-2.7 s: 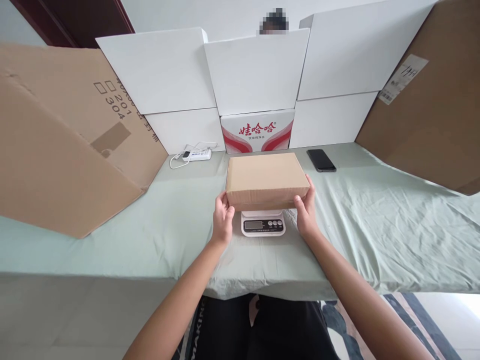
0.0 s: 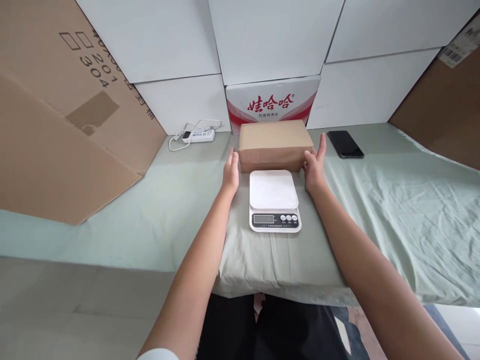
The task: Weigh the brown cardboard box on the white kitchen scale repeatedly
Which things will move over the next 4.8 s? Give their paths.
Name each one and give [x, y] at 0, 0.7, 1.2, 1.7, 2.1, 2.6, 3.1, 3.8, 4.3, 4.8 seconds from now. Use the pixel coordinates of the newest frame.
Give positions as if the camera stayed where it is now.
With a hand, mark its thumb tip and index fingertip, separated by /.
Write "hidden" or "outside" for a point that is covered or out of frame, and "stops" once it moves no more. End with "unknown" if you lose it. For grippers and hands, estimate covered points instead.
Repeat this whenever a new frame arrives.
small brown cardboard box: [275, 146] [273, 146] [277, 141] [285, 166] [282, 171] [282, 170] [282, 170] [289, 138] [275, 142] [275, 148]
right hand: [303, 151]/[318, 131] [297, 153]/[307, 132] [302, 151]/[314, 127] [314, 192]/[336, 157] [312, 193]/[329, 160] [312, 194]/[328, 162] [314, 193]/[328, 160] [334, 179]/[344, 137] [296, 159]/[308, 136] [304, 160]/[316, 138]

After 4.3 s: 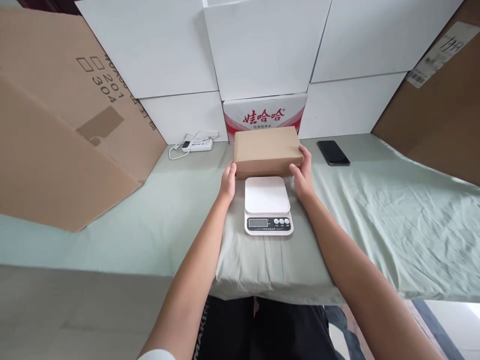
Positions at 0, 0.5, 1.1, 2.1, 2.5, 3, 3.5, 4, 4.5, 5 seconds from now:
small brown cardboard box: [268, 153] [268, 158] [267, 158] [266, 158] [266, 158] [265, 157] [273, 169] [276, 177] stops
left hand: [235, 162]/[241, 159] [225, 162]/[230, 160] [236, 165]/[240, 163] [234, 166]/[238, 160] [235, 166]/[239, 161] [241, 168]/[242, 162] [234, 197]/[236, 183] [238, 203]/[238, 187] [236, 203]/[233, 183] [230, 202]/[221, 178]
right hand: [287, 168]/[297, 147] [294, 169]/[304, 149] [286, 169]/[299, 147] [285, 168]/[301, 147] [285, 168]/[298, 147] [281, 170]/[297, 147] [301, 198]/[322, 162] [301, 202]/[319, 171] [303, 202]/[324, 169] [320, 194]/[337, 166]

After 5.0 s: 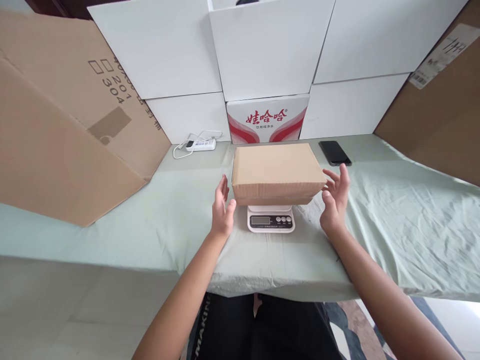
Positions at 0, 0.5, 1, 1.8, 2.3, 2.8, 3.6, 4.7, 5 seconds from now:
small brown cardboard box: [277, 175] [277, 175] [280, 174] [263, 150] [267, 155] [267, 155] [267, 155] [273, 167] [275, 174]
left hand: [233, 198]/[224, 175] [231, 196]/[224, 174] [240, 197]/[243, 179] [231, 160]/[234, 156] [237, 162]/[238, 159] [220, 160]/[218, 154] [232, 162]/[231, 158] [213, 192]/[231, 179] [218, 199]/[234, 186]
right hand: [321, 191]/[339, 164] [322, 186]/[333, 163] [316, 192]/[321, 166] [292, 161]/[294, 139] [292, 161]/[296, 142] [304, 159]/[315, 142] [296, 160]/[301, 147] [302, 198]/[323, 163] [300, 202]/[321, 170]

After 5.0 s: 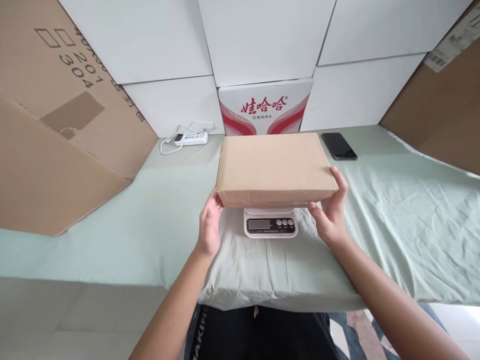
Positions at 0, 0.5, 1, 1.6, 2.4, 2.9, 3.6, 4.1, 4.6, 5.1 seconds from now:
small brown cardboard box: [275, 171] [276, 173] [274, 172] [272, 173] [272, 173] [274, 172] [268, 143] [266, 149] stops
left hand: [207, 204]/[228, 186] [207, 204]/[229, 183] [203, 202]/[222, 180] [203, 199]/[212, 178] [206, 198]/[214, 178] [219, 197]/[227, 177] [237, 148]/[234, 142] [236, 156]/[235, 150] [237, 156]/[237, 152] [232, 156]/[237, 155]
right hand: [305, 204]/[330, 167] [308, 196]/[325, 162] [313, 194]/[329, 161] [330, 178]/[326, 167] [322, 178]/[316, 170] [334, 181]/[322, 170] [294, 154]/[308, 130] [289, 157]/[298, 140] [293, 156]/[301, 138] [295, 154]/[302, 138]

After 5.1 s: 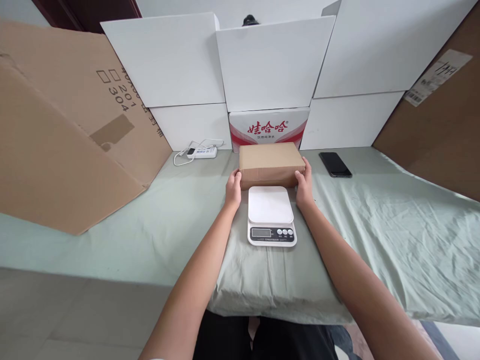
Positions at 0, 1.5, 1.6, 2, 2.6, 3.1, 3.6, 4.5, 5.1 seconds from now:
small brown cardboard box: [271, 165] [270, 166] [270, 166] [270, 166] [270, 166] [280, 156] [285, 186] stops
left hand: [238, 170]/[242, 170] [220, 163]/[229, 173] [221, 163]/[229, 174] [224, 164]/[233, 172] [226, 164]/[235, 170] [235, 170]/[244, 162] [229, 203]/[242, 192] [239, 203]/[242, 190] [233, 202]/[237, 189]
right hand: [294, 171]/[300, 157] [297, 171]/[299, 161] [298, 171]/[299, 161] [296, 171]/[298, 160] [296, 171]/[297, 159] [304, 173]/[321, 149] [308, 203]/[327, 178] [308, 204]/[326, 180] [311, 206]/[327, 181]

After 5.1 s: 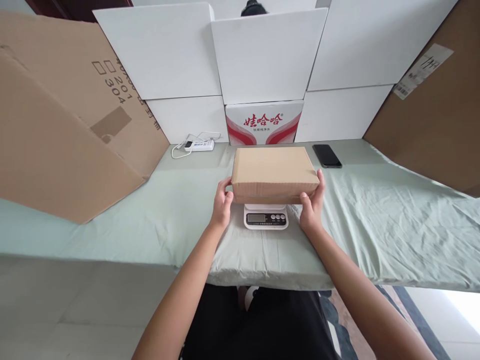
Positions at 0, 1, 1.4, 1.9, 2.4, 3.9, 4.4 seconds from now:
small brown cardboard box: [275, 175] [274, 176] [274, 176] [274, 176] [272, 176] [267, 158] [267, 158]
left hand: [230, 190]/[234, 179] [227, 188]/[236, 178] [226, 189]/[237, 178] [227, 189]/[238, 178] [225, 190]/[235, 180] [214, 155]/[223, 151] [223, 156]/[232, 155]
right hand: [301, 193]/[316, 170] [318, 185]/[312, 168] [319, 187]/[309, 169] [319, 186]/[307, 169] [317, 186]/[304, 169] unknown

